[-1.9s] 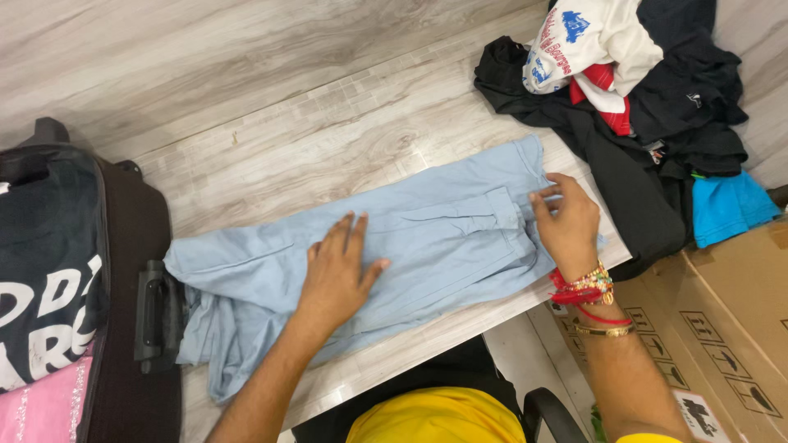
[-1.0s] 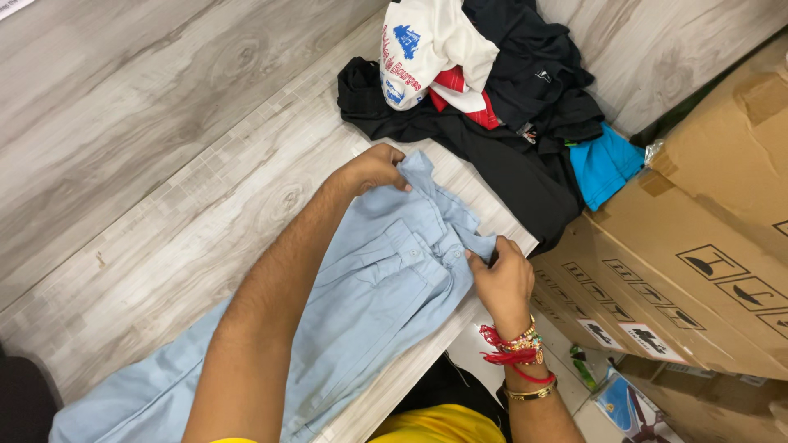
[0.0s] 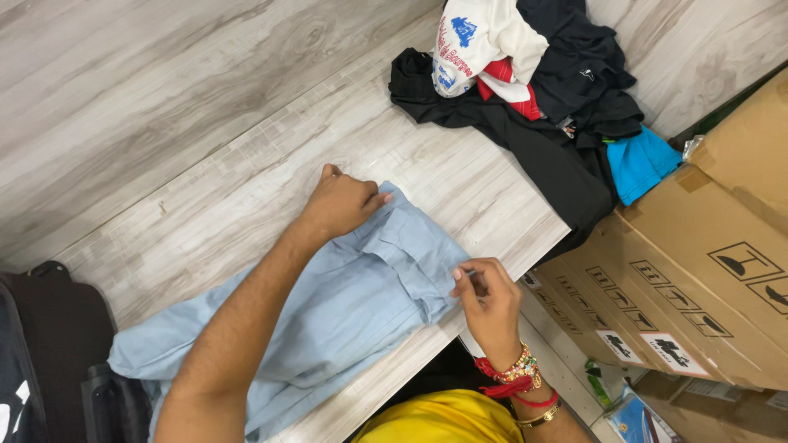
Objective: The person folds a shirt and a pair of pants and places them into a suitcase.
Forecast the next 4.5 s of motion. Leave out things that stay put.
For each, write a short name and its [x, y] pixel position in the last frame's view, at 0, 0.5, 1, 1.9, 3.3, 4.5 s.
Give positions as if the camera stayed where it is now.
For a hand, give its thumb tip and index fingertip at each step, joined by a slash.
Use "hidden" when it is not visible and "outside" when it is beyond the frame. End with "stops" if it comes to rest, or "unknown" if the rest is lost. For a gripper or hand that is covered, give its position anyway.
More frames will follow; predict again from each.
light blue button-up shirt: [332, 308] [335, 306] [365, 279] [264, 349] [291, 339] [290, 284]
left hand: [382, 204]/[370, 209] [379, 239]/[401, 211] [401, 169]/[421, 156] [170, 360]/[154, 334] outside/[282, 370] [237, 329]/[228, 330]
right hand: [454, 273]/[458, 269] [444, 282]/[458, 267] [496, 241]/[502, 221] [271, 415]/[254, 383] [395, 330]/[371, 328] [323, 235]/[354, 218]

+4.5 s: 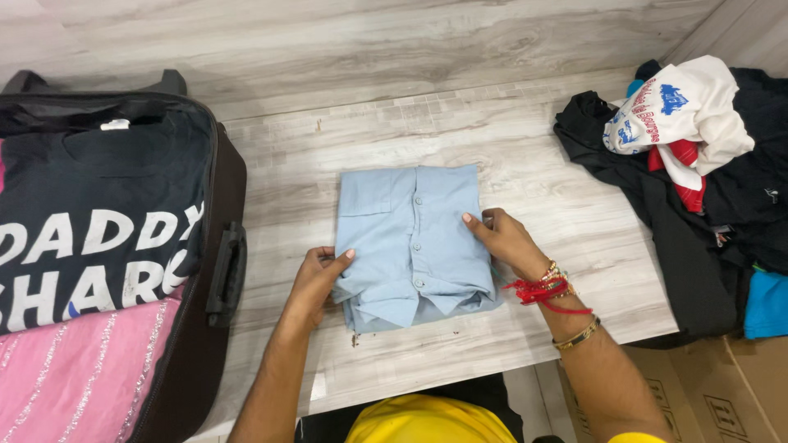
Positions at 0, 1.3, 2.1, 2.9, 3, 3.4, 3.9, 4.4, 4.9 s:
light blue button-up shirt: [412, 246] [117, 145] outside outside [8, 316] stops
white and red printed T-shirt: [680, 117] [680, 117] [680, 117] [680, 117] [680, 117] [680, 117] [711, 122] [483, 188] [356, 273]
left hand: [354, 257]/[337, 255] outside [28, 363]/outside [104, 372]/outside [213, 335]/[149, 308] [471, 256]/[457, 214] [580, 240]/[571, 198] [439, 206]/[424, 172] [349, 189]/[358, 183]
right hand: [463, 221]/[485, 222] [118, 119]/[120, 46] outside outside [34, 314]/outside [543, 201]/[554, 182] [660, 130]/[654, 139] [426, 197]/[437, 202] [453, 181]/[485, 128]

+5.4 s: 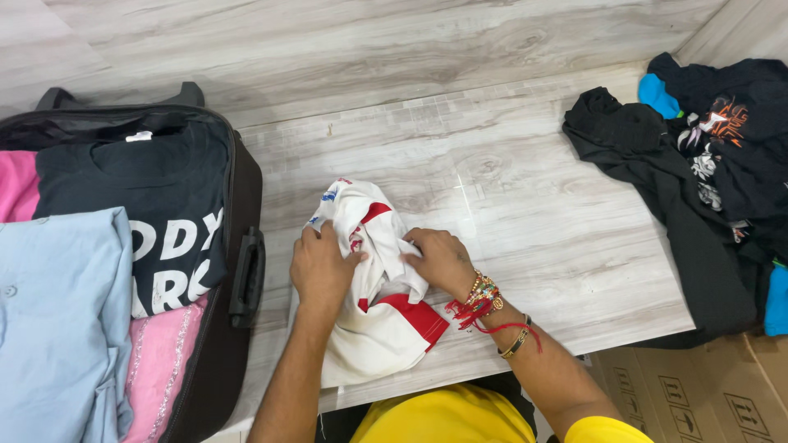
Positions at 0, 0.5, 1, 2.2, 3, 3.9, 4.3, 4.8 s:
white and red printed T-shirt: [369, 281] [383, 285] [442, 208] [605, 151] [437, 210] [442, 211] [449, 234] [464, 258]
left hand: [362, 257]/[330, 227] [357, 209]/[361, 201] [331, 143]/[349, 119] [607, 346]/[585, 365] [372, 234]/[363, 207] [388, 331]/[367, 286] [354, 362]/[350, 338] [364, 390]/[352, 368]
right hand: [402, 254]/[409, 239] [468, 203]/[486, 178] [554, 121]/[552, 106] unknown

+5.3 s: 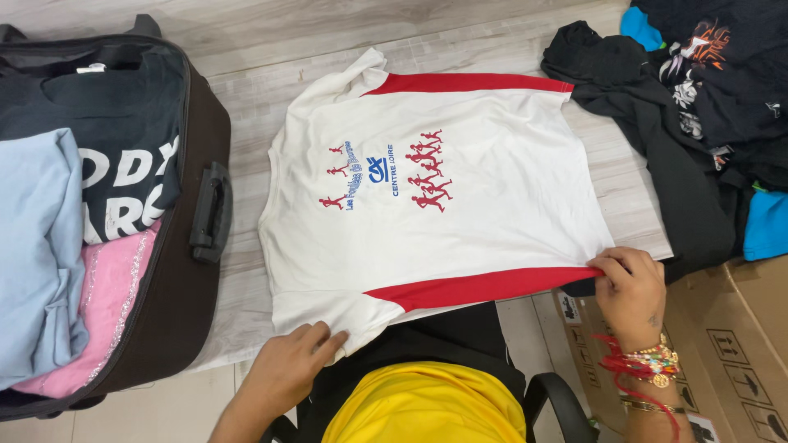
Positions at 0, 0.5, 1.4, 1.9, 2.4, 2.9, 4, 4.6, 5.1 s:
white and red printed T-shirt: [425, 191] [437, 209] [439, 168] [438, 170] [436, 170] [448, 186] [433, 197] [441, 202] [473, 209]
left hand: [317, 363]/[340, 339] [280, 340]/[293, 317] [299, 173]/[288, 164] [298, 209]/[292, 195] [340, 120]/[327, 97] [353, 76]/[342, 72] [298, 233]/[312, 219] [452, 159]/[461, 152] [561, 178]/[564, 155]
right hand: [606, 277]/[595, 265] [632, 290]/[628, 276] [538, 183]/[547, 180] [365, 178]/[379, 174] [503, 110]/[512, 90] [534, 103]/[539, 89] [574, 181]/[567, 178] [600, 233]/[633, 249] [598, 241]/[623, 248]

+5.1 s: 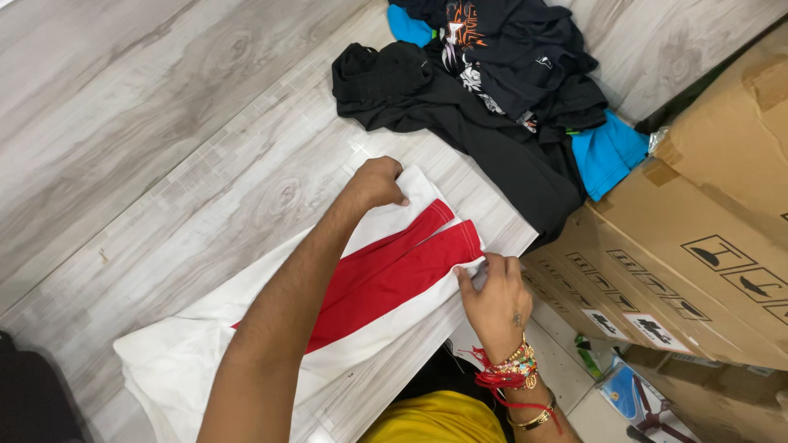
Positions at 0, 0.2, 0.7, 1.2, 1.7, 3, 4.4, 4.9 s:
white and red printed T-shirt: [339, 295] [344, 288] [334, 275] [339, 274] [374, 254] [346, 276] [311, 280] [188, 298]
left hand: [406, 207]/[398, 180] [412, 196]/[410, 179] [359, 197]/[368, 181] [340, 218]/[357, 180] [371, 185]/[377, 171] [263, 356]/[245, 313] [209, 387]/[221, 371] outside
right hand: [461, 269]/[486, 259] [476, 258]/[490, 254] [429, 274]/[427, 262] [407, 281]/[437, 261] [438, 248]/[451, 242] [336, 375]/[328, 330] [274, 300]/[294, 271] outside

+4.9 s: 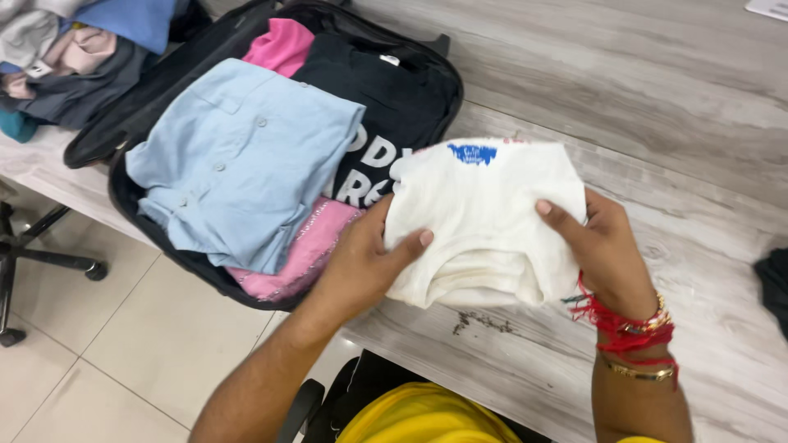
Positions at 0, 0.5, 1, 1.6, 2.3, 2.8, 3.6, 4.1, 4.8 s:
white and red printed T-shirt: [484, 221] [351, 134] [342, 158] [297, 154] stops
black pants: [774, 283] [774, 283] [774, 283] [774, 283] outside outside [689, 366] [717, 375] [732, 391]
left hand: [429, 232]/[422, 198] [248, 78]/[218, 37] [351, 192]/[284, 103] [467, 202]/[485, 122] outside [661, 291]/[713, 267] [502, 238]/[471, 241] [554, 280]/[554, 264] [537, 343]/[540, 323]
right hand: [540, 206]/[535, 195] [381, 166]/[402, 139] [310, 143]/[303, 81] [479, 197]/[489, 153] outside [646, 363]/[657, 341] [655, 434]/[681, 414] [678, 393]/[718, 360] [715, 321]/[703, 318]

